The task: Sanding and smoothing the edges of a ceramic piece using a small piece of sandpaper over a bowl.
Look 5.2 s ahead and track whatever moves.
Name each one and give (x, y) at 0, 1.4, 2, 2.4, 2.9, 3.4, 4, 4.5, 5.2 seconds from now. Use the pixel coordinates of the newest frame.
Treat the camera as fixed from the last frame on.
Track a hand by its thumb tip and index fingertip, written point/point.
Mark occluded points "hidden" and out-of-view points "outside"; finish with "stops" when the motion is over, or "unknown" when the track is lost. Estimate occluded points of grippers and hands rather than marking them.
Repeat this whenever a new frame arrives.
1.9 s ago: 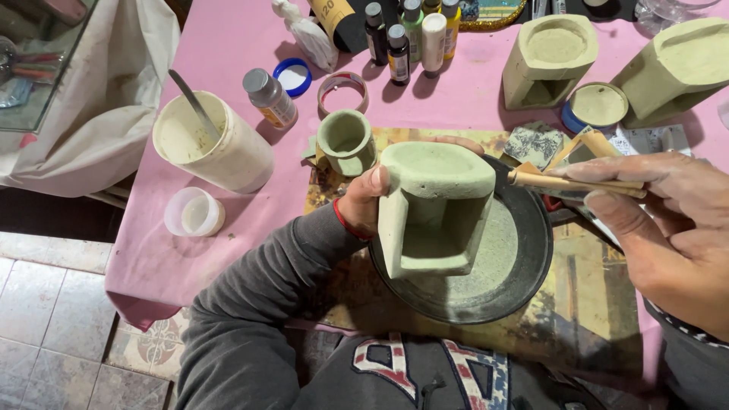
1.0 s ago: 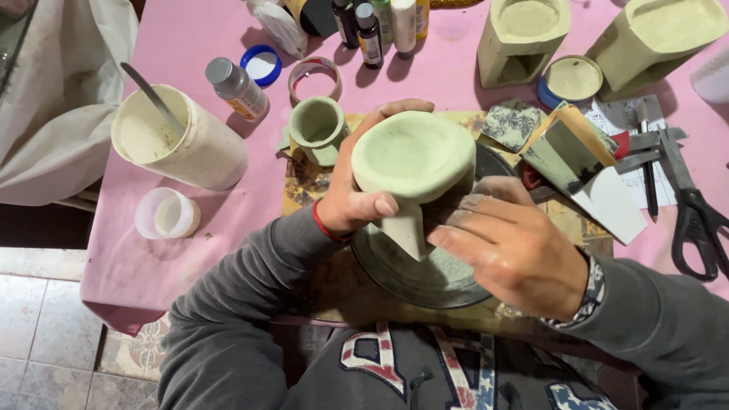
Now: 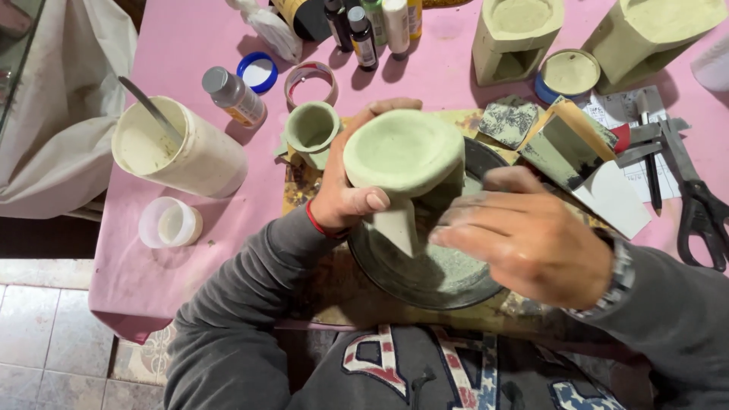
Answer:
pale green ceramic oil burner: (404, 173) (440, 174) (416, 175) (436, 188) (438, 174) (468, 189) (411, 206) (433, 184) (433, 207)
small folded tan sandpaper: hidden (535, 170) (580, 168) (557, 226) stops
left hand: (380, 201)/(412, 104) (441, 234)/(453, 114) (401, 151)/(434, 152) (447, 208)/(442, 161) (444, 218)/(414, 119) (443, 234)/(437, 145) (362, 203)/(424, 167) (380, 134)/(419, 131) (410, 278)/(403, 139)
right hand: (488, 243)/(441, 236) (580, 183)/(555, 154) (603, 162)/(608, 152) (477, 244)/(499, 153) (501, 229)/(541, 83) (464, 248)/(492, 130) (402, 266)/(494, 158) (427, 259)/(434, 129) (439, 268)/(455, 149)

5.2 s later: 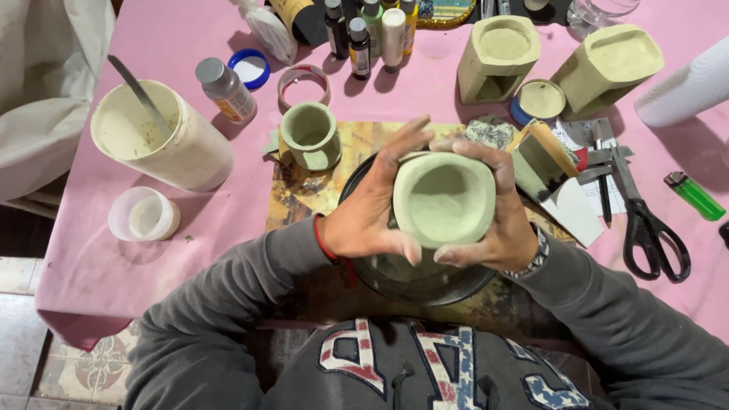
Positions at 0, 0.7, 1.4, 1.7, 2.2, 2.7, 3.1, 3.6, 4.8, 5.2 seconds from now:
pale green ceramic oil burner: (443, 202) (449, 195) (455, 186) (453, 186) (457, 188) (437, 192) (420, 197) (410, 181) (433, 207) (434, 199)
left hand: (424, 266)/(425, 133) (421, 189)/(416, 133) (425, 240)/(433, 207) (429, 230)/(429, 175) (455, 243)/(440, 119) (427, 207)/(425, 143) (405, 205)/(415, 149) (406, 189)/(400, 134) (430, 224)/(419, 156) (425, 237)/(413, 147)
right hand: (440, 263)/(463, 151) (427, 242)/(470, 146) (448, 234)/(471, 139) (448, 233)/(474, 138) (454, 236)/(476, 136) (467, 175)/(449, 150) (476, 252)/(433, 181) (468, 254)/(445, 183) (442, 265)/(463, 145) (445, 252)/(462, 150)

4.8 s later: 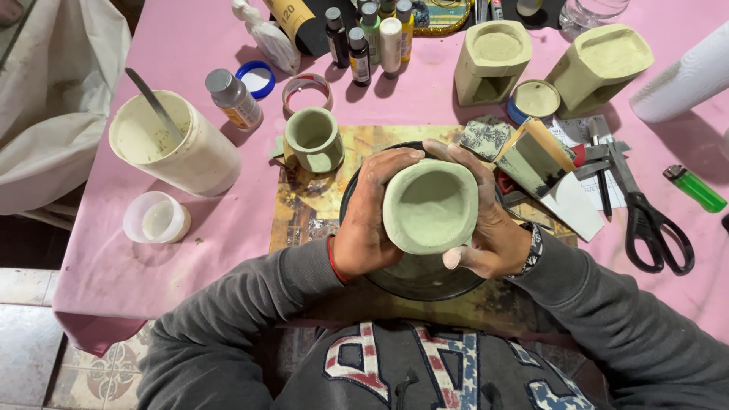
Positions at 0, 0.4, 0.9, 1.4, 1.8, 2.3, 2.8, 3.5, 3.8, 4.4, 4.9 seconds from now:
pale green ceramic oil burner: (429, 208) (431, 201) (433, 196) (424, 206) (415, 203) (416, 205) (417, 210) (421, 209) (420, 207) (418, 205) (413, 205)
small folded tan sandpaper: (532, 219) (532, 219) (532, 219) (532, 219) (529, 227) (527, 233) (576, 218) (499, 211) (490, 208) (471, 221) (478, 201)
left hand: (428, 225)/(413, 159) (423, 238)/(409, 150) (433, 242)/(409, 146) (439, 264)/(417, 155) (432, 248)/(403, 156) (432, 255)/(410, 160) (430, 259)/(411, 163) (434, 258)/(415, 165) (434, 254)/(415, 163) (435, 247)/(409, 161) (434, 242)/(406, 162)
right hand: (440, 265)/(456, 147) (444, 252)/(456, 153) (458, 245)/(457, 147) (445, 262)/(456, 153) (492, 286)/(467, 231) (529, 251)/(538, 219) (581, 225)/(582, 206) (502, 225)/(488, 200) (491, 233)/(482, 202) (455, 231)/(459, 209) (468, 209)/(473, 204)

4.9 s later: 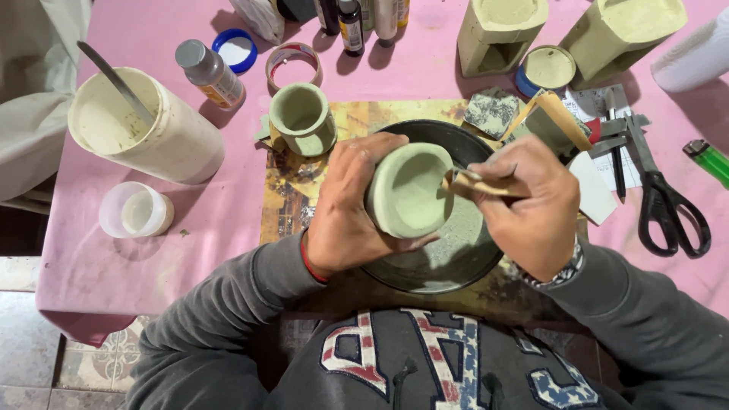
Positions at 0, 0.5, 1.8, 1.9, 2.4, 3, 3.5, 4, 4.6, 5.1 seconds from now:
pale green ceramic oil burner: (409, 190) (411, 191) (408, 193) (411, 197) (410, 200) (420, 217) (427, 229) (421, 201) (423, 202) (413, 194)
small folded tan sandpaper: (483, 184) (468, 209) (471, 179) (464, 203) (468, 193) (448, 192) (445, 211) (472, 216) (465, 214) (462, 205)
left hand: (433, 230)/(401, 141) (431, 233)/(402, 143) (425, 234)/(403, 144) (428, 241)/(407, 148) (423, 249)/(412, 158) (421, 274)/(429, 168) (422, 287)/(441, 183) (430, 244)/(424, 153) (429, 241)/(427, 155) (425, 230)/(419, 145)
right hand: (471, 191)/(477, 186) (453, 212)/(469, 204) (466, 184)/(465, 174) (460, 179)/(473, 181) (464, 195)/(467, 188) (448, 182)/(447, 175) (459, 192)/(446, 189) (470, 220)/(471, 216) (460, 222)/(463, 213) (458, 205)/(466, 204)

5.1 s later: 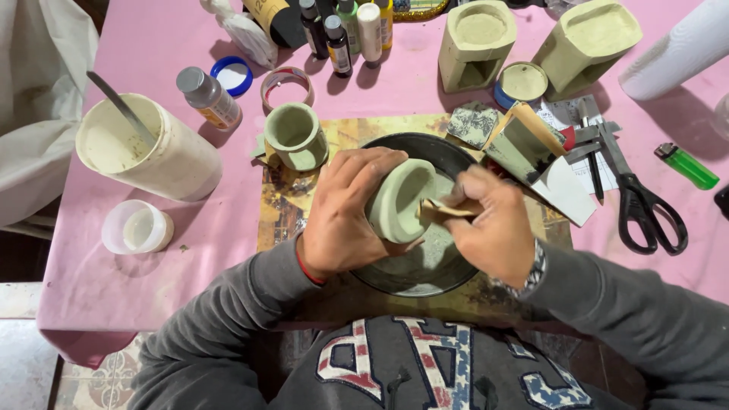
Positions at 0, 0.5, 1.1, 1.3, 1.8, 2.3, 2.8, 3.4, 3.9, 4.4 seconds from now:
pale green ceramic oil burner: (400, 200) (405, 200) (401, 197) (403, 195) (404, 201) (421, 226) (409, 209) (415, 199) (398, 171) (391, 164)
small folded tan sandpaper: (448, 211) (440, 186) (452, 207) (456, 184) (456, 212) (431, 211) (457, 226) (457, 190) (453, 218) (455, 215)
left hand: (414, 235)/(402, 155) (422, 232)/(406, 153) (422, 230)/(401, 150) (424, 233)/(398, 148) (424, 235)/(406, 154) (414, 278)/(436, 178) (413, 261)/(422, 168) (421, 247)/(428, 155) (419, 202)/(425, 148) (416, 195)/(416, 147)
right hand: (446, 212)/(452, 210) (442, 192)/(445, 191) (450, 209)/(460, 207) (449, 181)/(459, 178) (460, 213)/(467, 210) (439, 215)/(439, 216) (459, 231)/(464, 225) (463, 193)/(464, 186) (437, 204)/(457, 223) (438, 202)/(460, 219)

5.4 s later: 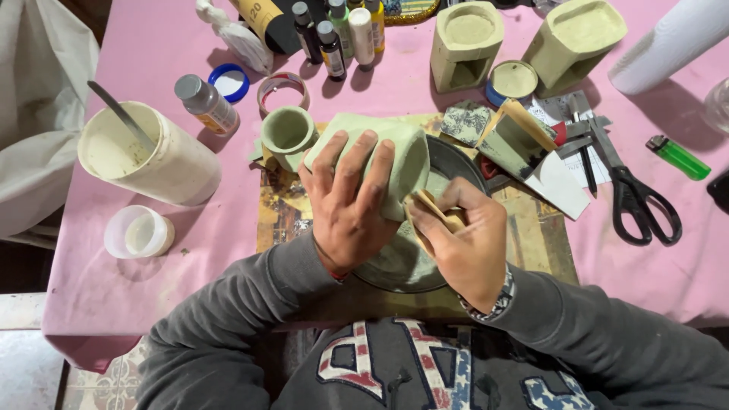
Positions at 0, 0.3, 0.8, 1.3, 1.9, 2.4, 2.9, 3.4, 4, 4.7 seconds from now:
pale green ceramic oil burner: (374, 163) (389, 184) (399, 192) (400, 214) (400, 198) (383, 138) (385, 165) (392, 197) (376, 221) (387, 195)
small folded tan sandpaper: (431, 216) (440, 204) (444, 210) (432, 207) (443, 212) (531, 175) (516, 166) (504, 191) (504, 191) hidden
left hand: (399, 195)/(390, 145) (411, 215)/(400, 145) (415, 225)/(398, 149) (399, 262)/(420, 172) (403, 241)/(412, 156) (401, 174)/(420, 148) (382, 200)/(411, 145) (406, 246)/(399, 164) (391, 261)/(382, 189) (396, 248)/(399, 152)
right hand: (414, 204)/(437, 220) (451, 201)/(457, 197) (446, 212)/(452, 211) (457, 195)/(452, 200) (450, 212)/(455, 211) (510, 172)/(527, 163) (516, 159)/(526, 158) (456, 255)/(441, 188) (424, 286)/(409, 195) (443, 266)/(419, 209)

